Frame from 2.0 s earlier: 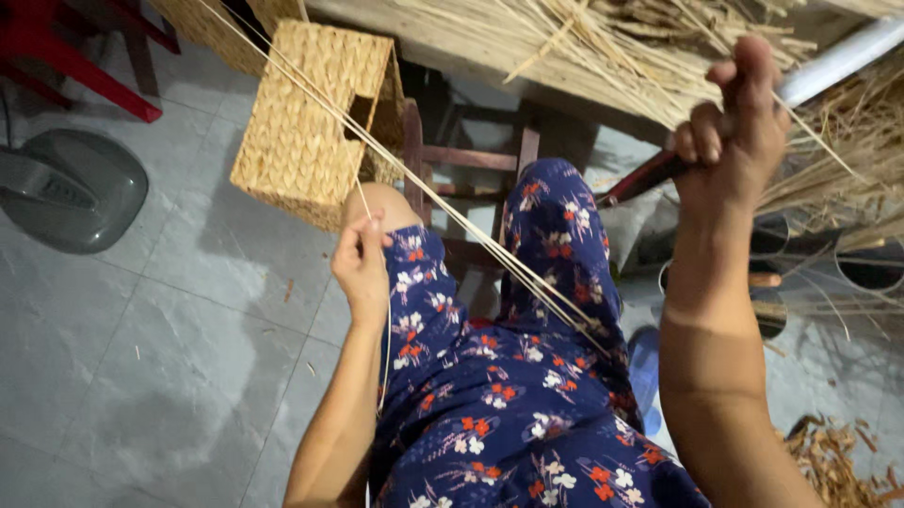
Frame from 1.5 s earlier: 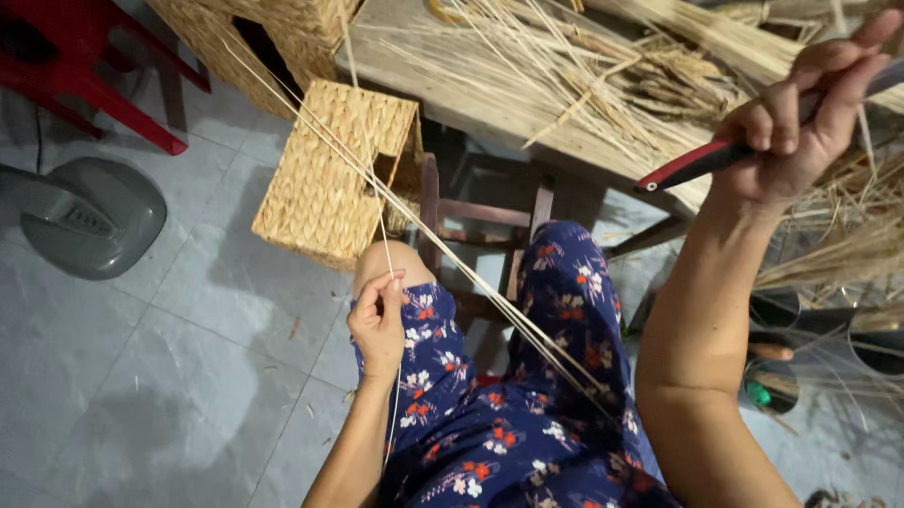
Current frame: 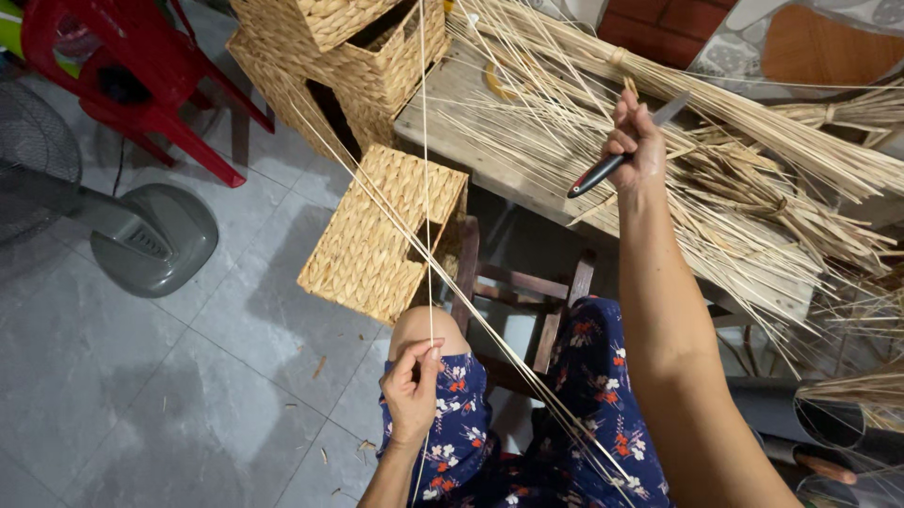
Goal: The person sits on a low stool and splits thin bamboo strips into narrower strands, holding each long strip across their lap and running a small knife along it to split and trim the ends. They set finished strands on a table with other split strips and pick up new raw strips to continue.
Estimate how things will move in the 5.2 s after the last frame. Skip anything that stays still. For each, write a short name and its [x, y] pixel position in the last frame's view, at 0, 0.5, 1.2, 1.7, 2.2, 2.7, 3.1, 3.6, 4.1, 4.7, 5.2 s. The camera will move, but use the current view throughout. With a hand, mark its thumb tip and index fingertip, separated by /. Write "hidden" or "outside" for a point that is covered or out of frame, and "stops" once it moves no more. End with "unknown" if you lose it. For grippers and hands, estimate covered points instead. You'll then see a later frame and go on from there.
knife with black and red handle: [631, 144] [630, 231] [565, 412] [692, 446] [689, 463] [617, 457] outside outside outside outside [591, 485]
long bamboo strip: [428, 254] [427, 286] [546, 362] [536, 429] [502, 457] [494, 489] [475, 494] [479, 505] outside outside outside
left hand: [434, 350]/[438, 341] [431, 349]/[435, 341] [515, 401]/[530, 391] [432, 487]/[442, 481] [396, 505]/[407, 490] outside outside outside outside outside outside
right hand: [646, 91]/[627, 82] [626, 193]/[609, 184] [567, 410]/[552, 361] [694, 428]/[680, 378] [703, 426]/[698, 393] [613, 465]/[601, 412] outside/[496, 445] outside/[493, 471] outside/[509, 480] outside/[509, 492] [573, 484]/[581, 456]

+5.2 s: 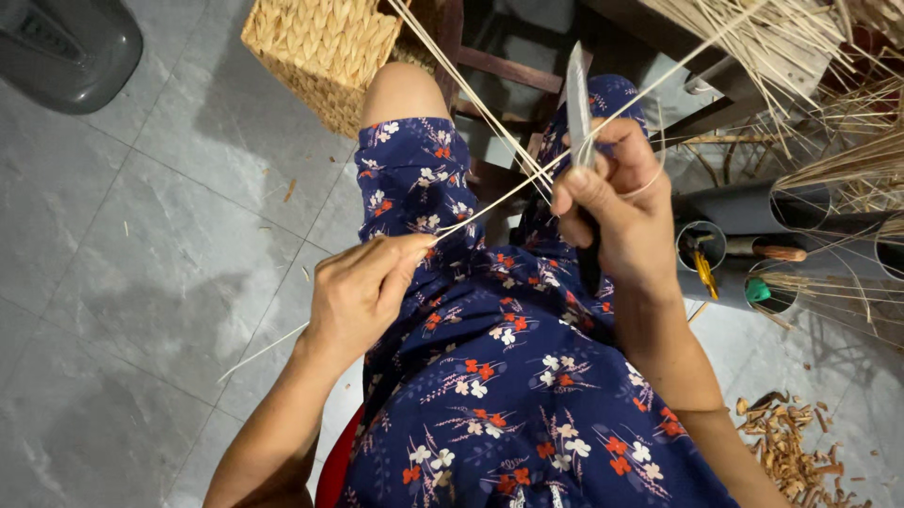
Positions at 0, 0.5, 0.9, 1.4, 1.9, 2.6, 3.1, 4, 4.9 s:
knife with black and red handle: [585, 169] [506, 211] [494, 234] [501, 226] [616, 142] [534, 173] [548, 164] [574, 155] [792, 115]
long bamboo strip: [494, 203] [480, 205] [495, 196] [480, 216] [470, 216] [473, 192] [485, 198] [481, 216] [436, 161]
left hand: [421, 248]/[428, 233] [453, 226]/[457, 218] [451, 229]/[455, 224] [438, 244]/[445, 237] [401, 259]/[410, 244] [395, 241]/[408, 217] [462, 218]/[475, 204] [428, 269]/[436, 222] [328, 261]/[349, 241]
right hand: [566, 169]/[578, 142] [502, 226]/[494, 181] [484, 241]/[473, 202] [498, 230]/[489, 205] [618, 152]/[614, 124] [528, 191]/[528, 138] [536, 179]/[535, 138] [567, 167]/[567, 126] [782, 99]/[791, 66]

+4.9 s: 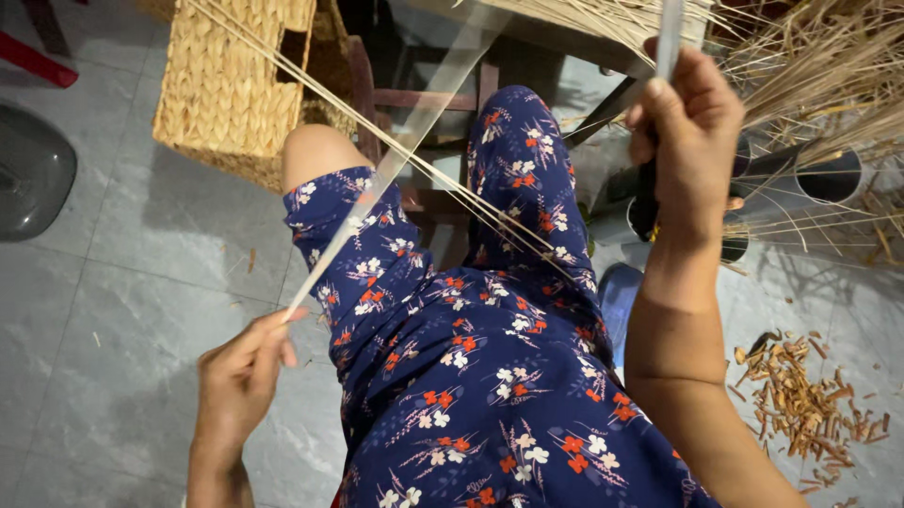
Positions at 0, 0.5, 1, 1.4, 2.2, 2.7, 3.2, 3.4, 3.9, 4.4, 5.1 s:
knife with black and red handle: [661, 87] [498, 174] [473, 183] [473, 181] [655, 130] [688, 169] [740, 250] [725, 283] [767, 312] [546, 203] [512, 189]
long bamboo strip: [364, 205] [359, 200] [414, 211] [411, 215] [221, 208] [223, 206] [225, 133] [266, 106] [296, 125] [289, 141] [291, 143]
thin bamboo strand: hidden hidden hidden hidden [436, 168] [459, 190] [467, 232] [467, 239] [472, 300] stops
left hand: [282, 326]/[299, 301] [340, 279]/[361, 262] [381, 273]/[405, 264] [379, 267]/[397, 257] [226, 218]/[234, 207] [215, 202]/[223, 191] [162, 121]/[173, 120] [239, 101]/[247, 103] [323, 126]/[328, 129] [311, 139]/[317, 138] [316, 142]/[325, 143]
right hand: [647, 76]/[647, 46] [485, 178]/[461, 154] [430, 189]/[420, 182] [431, 181]/[429, 184] [645, 80]/[644, 91] [700, 121]/[696, 138] [741, 209]/[737, 223] [731, 241]/[721, 248] [812, 273]/[798, 246] [537, 208]/[564, 147] [504, 195]/[504, 154]

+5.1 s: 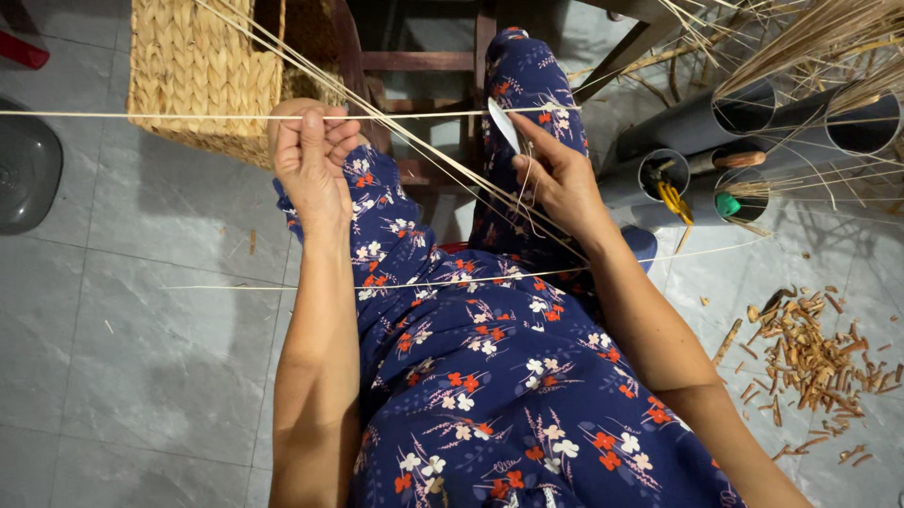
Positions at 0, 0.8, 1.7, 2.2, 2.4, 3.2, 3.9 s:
knife with black and red handle: [523, 155] [506, 141] [648, 162] [580, 167] [574, 168] [563, 185] [875, 123]
long bamboo strip: [282, 117] [293, 131] [292, 165] [299, 186] [286, 192] [398, 108] [351, 100]
left hand: [309, 114]/[319, 115] [332, 126]/[340, 122] [270, 166]/[279, 160] [270, 183]/[276, 176] [251, 193]/[254, 185] [452, 132]/[456, 126] [420, 175]/[427, 167]
right hand: [514, 163]/[513, 117] [493, 148]/[493, 96] [668, 99]/[661, 74] [564, 171]/[591, 86] [561, 171]/[559, 113] [549, 183]/[550, 145] [894, 88]/[886, 82]

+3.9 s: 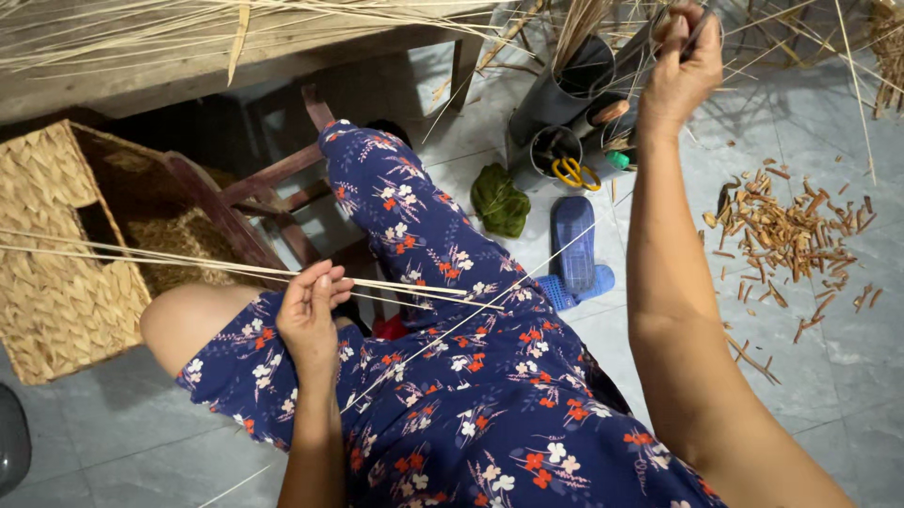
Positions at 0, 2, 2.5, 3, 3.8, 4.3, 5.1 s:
knife with black and red handle: [685, 42] hidden hidden hidden [590, 189] [178, 378] [199, 361]
long bamboo strip: [212, 264] [247, 269] [250, 269] [248, 267] [226, 270] hidden hidden
left hand: [323, 277]/[327, 264] [318, 277]/[320, 265] [316, 277]/[319, 264] [317, 279]/[320, 267] [371, 297]/[368, 265] [252, 362]/[251, 348] [250, 378]/[268, 365]

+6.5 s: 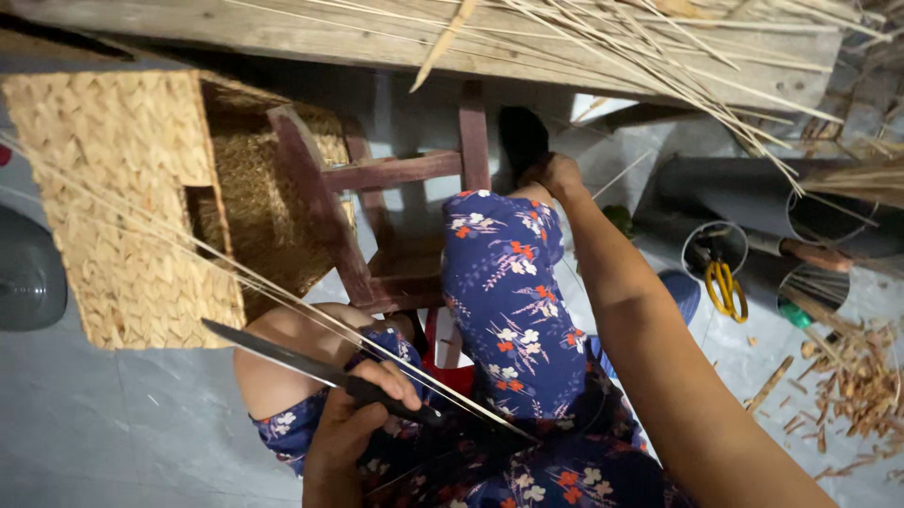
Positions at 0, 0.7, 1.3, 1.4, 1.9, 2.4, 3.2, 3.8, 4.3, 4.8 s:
knife with black and red handle: [328, 375] [340, 366] [340, 366] [340, 366] [349, 355] [400, 340] [689, 396] [655, 454] [520, 427] [644, 396]
thin bamboo strand: [568, 507] [568, 507] [568, 507] [568, 507] [568, 507] [568, 507] [451, 492] [388, 459] [440, 465] [409, 406]
left hand: [381, 409]/[396, 394] [394, 401]/[405, 388] [391, 402]/[405, 388] [391, 401]/[406, 386] [396, 387]/[411, 374] [433, 368]/[444, 352] [498, 455]/[488, 420] [391, 442]/[411, 417] [411, 454]/[432, 435] [338, 457]/[353, 432]
right hand: [508, 172]/[528, 164] [520, 160]/[534, 163] [518, 161]/[535, 162] [516, 160]/[534, 165] [520, 173]/[537, 169] [656, 214]/[642, 186] [696, 389]/[649, 377] [672, 439]/[615, 381] [509, 449]/[489, 371] [628, 395]/[639, 329]

